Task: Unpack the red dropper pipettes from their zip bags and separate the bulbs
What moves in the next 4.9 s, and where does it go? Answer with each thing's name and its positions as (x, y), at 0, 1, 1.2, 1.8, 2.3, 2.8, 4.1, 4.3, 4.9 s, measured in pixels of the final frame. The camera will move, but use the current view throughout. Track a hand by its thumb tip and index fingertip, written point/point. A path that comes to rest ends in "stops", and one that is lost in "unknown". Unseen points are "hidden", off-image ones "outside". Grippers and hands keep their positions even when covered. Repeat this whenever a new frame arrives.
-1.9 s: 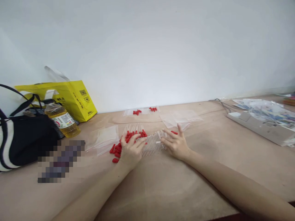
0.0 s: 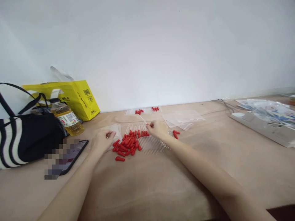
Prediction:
red rubber bulb: (150, 126) (148, 141) (150, 143) (153, 144) (138, 138) (150, 144) hidden hidden hidden
clear pipette tube: (144, 120) (155, 137) (156, 141) (158, 144) (167, 130) (160, 129) hidden hidden hidden
red rubber bulb: hidden hidden hidden hidden hidden hidden (149, 128) (151, 133) (151, 140)
clear pipette tube: hidden hidden hidden hidden hidden hidden (144, 121) (147, 122) (156, 139)
left hand: (115, 133)/(115, 135) (149, 141)/(148, 141) (151, 142)/(150, 142) (151, 144)/(153, 144) (138, 138)/(139, 139) (157, 152)/(150, 146) (120, 132)/(119, 135) (145, 140)/(144, 136) (149, 141)/(151, 139)
right hand: (148, 126)/(150, 129) (161, 141)/(158, 137) (158, 142)/(155, 137) (158, 145)/(157, 144) (168, 132)/(167, 131) (160, 130)/(159, 129) (147, 127)/(149, 131) (151, 130)/(150, 137) (162, 141)/(157, 137)

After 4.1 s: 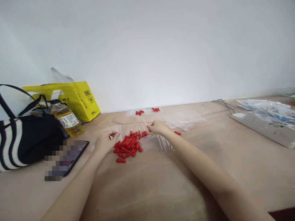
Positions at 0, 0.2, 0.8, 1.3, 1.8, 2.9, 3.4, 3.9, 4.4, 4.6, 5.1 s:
red rubber bulb: (150, 129) (152, 134) (152, 141) (155, 144) (155, 146) (121, 137) hidden hidden hidden hidden hidden
clear pipette tube: (145, 122) (148, 123) (158, 140) (160, 144) (159, 146) (162, 132) hidden hidden hidden hidden hidden
red rubber bulb: hidden hidden hidden hidden hidden (145, 133) (144, 133) (152, 128) (155, 143) (152, 141) (156, 145)
clear pipette tube: hidden hidden hidden hidden hidden hidden hidden (149, 120) (164, 141) (160, 140) (161, 145)
left hand: (120, 133)/(119, 136) (146, 141)/(145, 137) (150, 142)/(152, 140) (155, 144)/(156, 142) (150, 144)/(154, 145) (125, 139)/(121, 138) (118, 138)/(117, 142) (127, 134)/(128, 133) (155, 144)/(157, 142) (151, 142)/(154, 140) (155, 145)/(157, 144)
right hand: (148, 128)/(150, 132) (152, 131)/(151, 138) (164, 143)/(159, 138) (161, 144)/(158, 143) (164, 145)/(161, 146) (161, 131)/(161, 131) (146, 132)/(147, 131) (153, 126)/(150, 128) (159, 142)/(158, 140) (165, 140)/(163, 134) (162, 145)/(158, 145)

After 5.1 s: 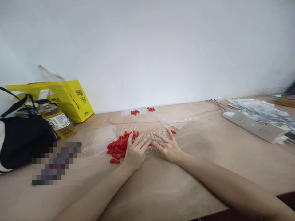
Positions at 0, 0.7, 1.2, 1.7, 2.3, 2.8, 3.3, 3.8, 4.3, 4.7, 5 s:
red rubber bulb: (150, 145) (150, 148) (122, 133) (110, 138) hidden hidden hidden hidden hidden hidden hidden
clear pipette tube: (155, 145) (154, 148) (160, 129) (149, 134) hidden hidden hidden hidden hidden hidden hidden
red rubber bulb: hidden hidden hidden hidden hidden (117, 132) (122, 128) (148, 147) (149, 148) (149, 147) (125, 134)
clear pipette tube: hidden hidden hidden hidden hidden hidden (125, 121) (154, 146) (154, 147) (153, 147) (164, 130)
left hand: (150, 145)/(151, 143) (146, 147)/(151, 148) (123, 133)/(125, 131) (112, 140)/(110, 141) (112, 151)/(110, 148) (124, 131)/(120, 136) (127, 129)/(125, 134) (148, 147)/(147, 147) (146, 146)/(148, 148) (145, 145)/(147, 147) (124, 134)/(126, 133)
right hand: (156, 144)/(152, 145) (158, 146)/(152, 148) (161, 130)/(159, 131) (148, 133)/(147, 132) (151, 133)/(149, 134) (163, 139)/(163, 141) (163, 137)/(163, 138) (154, 145)/(152, 144) (156, 146)/(153, 146) (156, 146)/(155, 146) (165, 132)/(164, 132)

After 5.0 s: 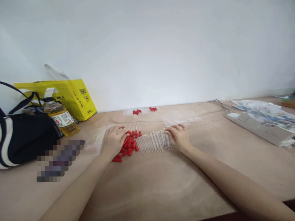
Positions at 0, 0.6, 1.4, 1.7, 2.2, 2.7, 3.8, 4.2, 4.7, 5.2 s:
red rubber bulb: (128, 133) (109, 139) hidden hidden hidden hidden hidden hidden hidden hidden
red rubber bulb: hidden hidden hidden hidden hidden hidden hidden (143, 141) (148, 147) (147, 149)
clear pipette tube: hidden hidden hidden hidden hidden hidden hidden (150, 140) (152, 147) (153, 149)
left hand: (127, 133)/(128, 132) (113, 139)/(112, 141) (127, 132)/(126, 133) (137, 131)/(135, 133) (142, 131)/(139, 134) (141, 129)/(137, 130) unknown
right hand: (168, 131)/(166, 132) (164, 131)/(163, 129) (161, 155)/(164, 135) (159, 152)/(160, 134) (156, 155)/(154, 133) (141, 154)/(141, 132) (151, 150)/(151, 140) (153, 146)/(150, 135) (155, 147)/(151, 146) (156, 148)/(153, 149)

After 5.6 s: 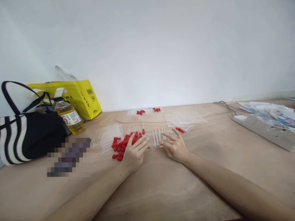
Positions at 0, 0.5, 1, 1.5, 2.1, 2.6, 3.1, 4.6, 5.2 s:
red rubber bulb: (148, 148) (121, 130) (115, 138) hidden hidden hidden hidden hidden hidden
clear pipette tube: (159, 146) (173, 129) (170, 133) hidden hidden hidden hidden hidden hidden
red rubber bulb: hidden hidden hidden hidden (143, 124) (149, 149) (152, 148) (152, 150) (139, 136)
clear pipette tube: hidden hidden hidden hidden (146, 119) (156, 147) (157, 148) (157, 150) (170, 130)
left hand: (146, 148)/(152, 148) (124, 132)/(126, 128) (121, 139)/(118, 140) (129, 131)/(129, 132) (146, 124)/(143, 122) (151, 150)/(149, 151) (152, 149)/(153, 149) (150, 150)/(153, 152) (138, 136)/(140, 134)
right hand: (161, 146)/(159, 146) (176, 134)/(172, 133) (174, 138)/(170, 136) (170, 135)/(170, 133) (176, 133)/(174, 133) (159, 148)/(155, 142) (160, 148)/(155, 148) (159, 150)/(157, 150) (170, 130)/(169, 132)

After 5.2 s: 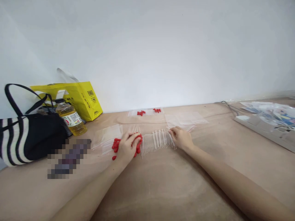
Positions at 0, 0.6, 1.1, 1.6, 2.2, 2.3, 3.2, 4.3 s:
red rubber bulb: (139, 137) (120, 137) hidden hidden hidden hidden hidden hidden
red rubber bulb: hidden hidden hidden (139, 131) (149, 147) (150, 147) (151, 148) (148, 147)
clear pipette tube: hidden hidden hidden hidden (155, 147) (155, 147) (156, 148) (162, 144)
left hand: (138, 137)/(140, 135) (123, 135)/(122, 137) (140, 130)/(137, 130) (139, 131)/(138, 126) (150, 148)/(149, 146) (151, 148)/(151, 145) (146, 149)/(153, 147) (144, 146)/(148, 144)
right hand: (170, 131)/(170, 133) (172, 133)/(172, 136) (171, 134)/(170, 135) (172, 133)/(171, 134) (157, 147)/(153, 143) (157, 147)/(152, 146) (159, 147)/(155, 149) (164, 142)/(161, 142)

